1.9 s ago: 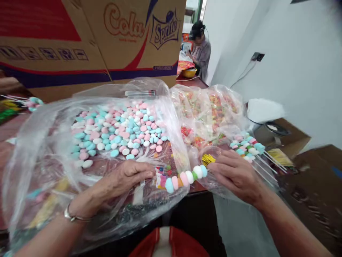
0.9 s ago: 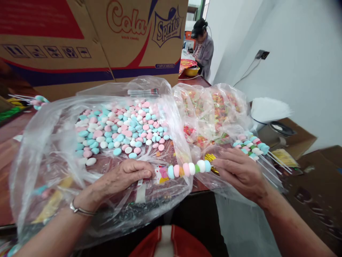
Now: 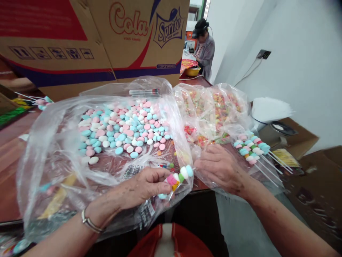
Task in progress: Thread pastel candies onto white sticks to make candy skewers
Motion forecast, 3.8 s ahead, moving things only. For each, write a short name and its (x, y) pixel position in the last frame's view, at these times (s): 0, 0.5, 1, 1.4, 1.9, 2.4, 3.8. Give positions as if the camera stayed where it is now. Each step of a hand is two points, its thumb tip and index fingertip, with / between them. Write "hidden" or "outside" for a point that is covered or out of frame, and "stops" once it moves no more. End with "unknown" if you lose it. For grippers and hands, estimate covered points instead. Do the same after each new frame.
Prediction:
pastel candy skewer: (175, 180) (168, 194) (159, 199) (160, 203) (160, 190) (150, 199) (161, 175)
clear printed candy wrapper: (155, 196) (161, 203) (158, 201) (160, 203) (160, 189) (150, 199) (161, 175)
left hand: (176, 189)/(177, 191) (182, 199)/(178, 193) (179, 186)/(174, 198) (172, 168)/(172, 187) (165, 167)/(166, 175) (168, 173)/(171, 190) (175, 167)/(167, 173)
right hand: (198, 169)/(195, 172) (189, 179)/(191, 182) (178, 176)/(172, 169) (171, 170)/(167, 144) (165, 169)/(167, 171) (171, 173)/(169, 180) (218, 159)/(216, 161)

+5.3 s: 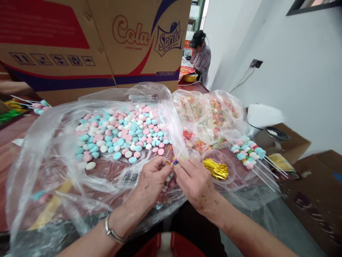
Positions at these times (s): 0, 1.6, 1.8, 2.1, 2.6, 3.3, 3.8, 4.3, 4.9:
pastel candy skewer: hidden hidden hidden hidden hidden hidden hidden (250, 154) (192, 172)
clear printed candy wrapper: (137, 176) (137, 176) (137, 176) (145, 178) (141, 182) (155, 175) (156, 174) (153, 176) (147, 179)
right hand: (179, 171)/(176, 175) (127, 210)/(125, 222) (166, 170)/(165, 174) (159, 176)/(159, 171) (160, 169)/(157, 173) (171, 164)/(179, 176) (241, 154)/(236, 154) (265, 174)/(260, 172) (225, 178)/(217, 176)

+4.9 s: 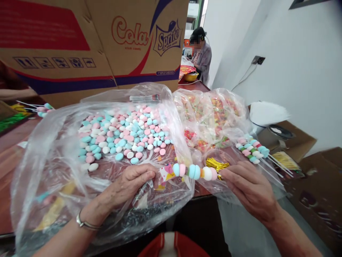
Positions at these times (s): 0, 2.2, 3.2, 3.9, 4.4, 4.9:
pastel candy skewer: (194, 172) (158, 190) (147, 210) (158, 193) (148, 214) (147, 201)
clear printed candy wrapper: (149, 180) hidden (148, 210) (158, 194) (148, 214) (148, 201)
right hand: (229, 177)/(220, 175) (182, 184)/(182, 188) (172, 183)/(170, 183) (161, 180)/(166, 179) (170, 186)/(166, 184) (180, 175)/(173, 165)

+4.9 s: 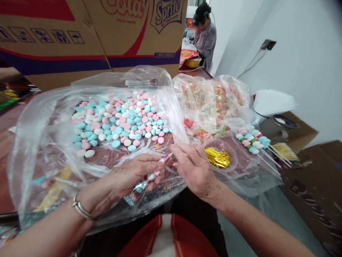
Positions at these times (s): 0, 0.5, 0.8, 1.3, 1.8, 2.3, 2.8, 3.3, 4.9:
pastel candy skewer: (142, 186) (150, 174) (154, 167) (154, 170) (161, 167) (174, 177) (172, 176) (165, 175) (66, 153)
clear printed candy wrapper: (142, 186) (173, 161) (154, 167) (154, 170) (161, 167) (174, 177) (172, 176) (165, 175) (67, 157)
gold twist tie: hidden hidden hidden hidden (218, 138) (183, 152) (179, 150) (177, 149) hidden
left hand: (168, 165)/(162, 179) (179, 166)/(180, 167) (170, 162)/(170, 167) (167, 158)/(163, 165) (174, 157)/(171, 162) (188, 158)/(186, 163) (185, 154)/(180, 157) (184, 157)/(179, 157) (95, 165)/(98, 167)
right hand: (177, 162)/(170, 152) (180, 161)/(182, 167) (207, 141)/(201, 139) (218, 150)/(216, 152) (222, 140)/(219, 142) (190, 155)/(188, 162) (185, 156)/(186, 166) (184, 166)/(177, 162) (131, 188)/(130, 198)

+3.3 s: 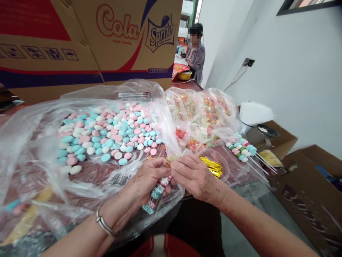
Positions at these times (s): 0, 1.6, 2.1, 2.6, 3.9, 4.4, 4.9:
pastel candy skewer: (158, 192) (52, 175) hidden hidden hidden hidden hidden
clear printed candy wrapper: (158, 192) (52, 179) hidden hidden hidden hidden hidden
mostly blue candy skewer: hidden hidden hidden hidden hidden (261, 140) (190, 166)
clear printed candy wrapper: (126, 179) (126, 179) (133, 179) (134, 183) (150, 173) (148, 173) (139, 182)
left hand: (177, 171)/(172, 171) (82, 186)/(85, 188) unknown
right hand: (176, 181)/(170, 176) (120, 209)/(119, 221) (153, 175)/(151, 174) (152, 167)/(151, 173) (258, 149)/(257, 151) (279, 162)/(275, 157) (224, 170)/(216, 167)

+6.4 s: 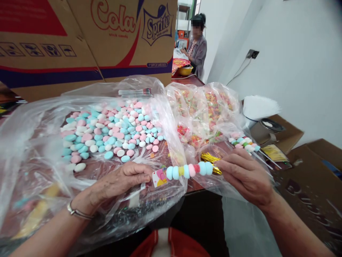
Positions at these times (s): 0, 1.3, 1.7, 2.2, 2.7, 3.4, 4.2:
mostly blue candy skewer: (190, 171) (170, 184) (170, 183) (164, 194) (160, 207) (153, 200) (154, 196)
clear printed candy wrapper: (141, 181) hidden (140, 202) (139, 215) (137, 234) (116, 227) (133, 214)
right hand: (222, 170)/(213, 167) (198, 175)/(197, 179) (196, 172)/(199, 180) (186, 179)/(186, 182) (176, 197)/(178, 199) (185, 183)/(179, 185) (183, 186)/(186, 197)

